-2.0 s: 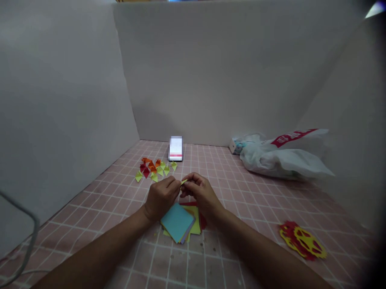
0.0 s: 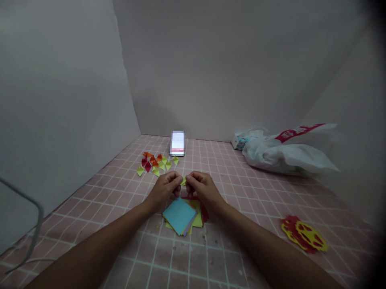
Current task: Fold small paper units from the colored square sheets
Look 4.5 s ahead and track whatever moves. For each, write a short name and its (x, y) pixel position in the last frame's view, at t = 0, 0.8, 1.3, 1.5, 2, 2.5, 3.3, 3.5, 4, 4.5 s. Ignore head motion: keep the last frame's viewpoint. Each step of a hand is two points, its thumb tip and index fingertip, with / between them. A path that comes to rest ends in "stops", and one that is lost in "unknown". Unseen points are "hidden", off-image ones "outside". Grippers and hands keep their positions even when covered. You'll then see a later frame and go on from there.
small yellow folded paper unit: (184, 181) (184, 182) (184, 183) (183, 180) (183, 182) (185, 185) (181, 189) (179, 186) (183, 181) (182, 179)
right hand: (185, 176)/(188, 186) (187, 177)/(190, 188) (185, 177)/(190, 188) (187, 173)/(188, 186) (185, 176)/(189, 187) (186, 173)/(190, 187) (181, 186)/(186, 191) (181, 185)/(184, 190) (184, 177)/(187, 184) (182, 177)/(186, 183)

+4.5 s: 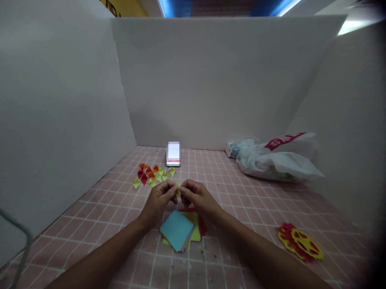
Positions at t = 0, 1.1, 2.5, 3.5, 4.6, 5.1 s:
right hand: (179, 189)/(183, 195) (176, 195)/(180, 198) (182, 188)/(182, 194) (179, 190)/(183, 196) (185, 183)/(188, 187) (183, 187)/(181, 191)

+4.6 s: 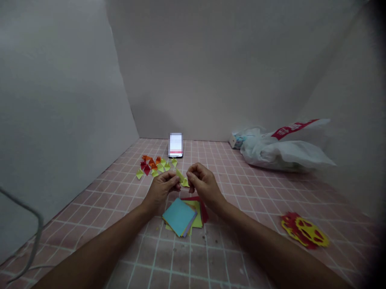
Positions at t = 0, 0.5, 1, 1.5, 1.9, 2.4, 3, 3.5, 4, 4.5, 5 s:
right hand: (186, 172)/(189, 176) (184, 176)/(182, 180) (180, 177)/(182, 178) (179, 178)/(183, 178) (179, 178)/(183, 181) (185, 174)/(188, 179) (183, 176)/(180, 175) (182, 178)/(181, 184) (181, 181)/(181, 184) (182, 181)/(181, 184) (180, 178)/(182, 184)

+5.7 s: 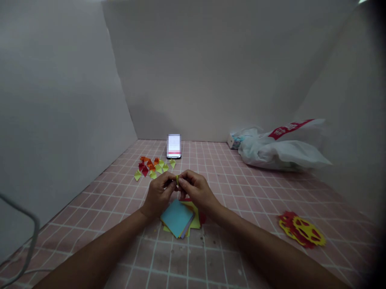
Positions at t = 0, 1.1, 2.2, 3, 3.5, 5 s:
right hand: (178, 179)/(179, 184) (181, 179)/(183, 182) (185, 185)/(187, 189) (177, 180)/(183, 187) (179, 182)/(183, 187) (180, 179)/(184, 181)

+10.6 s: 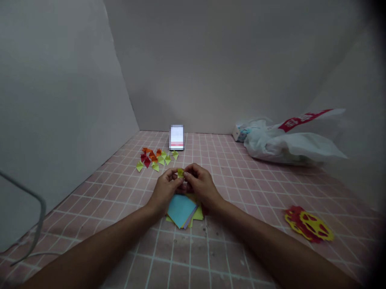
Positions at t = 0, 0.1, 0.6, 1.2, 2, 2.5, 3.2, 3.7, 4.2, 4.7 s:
small yellow folded paper unit: (180, 173) (181, 173) (181, 178) (182, 178) (183, 177) (182, 178) (183, 178) (185, 179) stops
left hand: (188, 177)/(183, 172) (187, 176)/(185, 173) (185, 174)/(184, 174) (183, 174)/(185, 174) (182, 171)/(183, 177) (183, 170)/(183, 176) (184, 174)/(184, 176) (185, 175)/(185, 177) (187, 175)/(186, 177) (186, 178)/(185, 180)

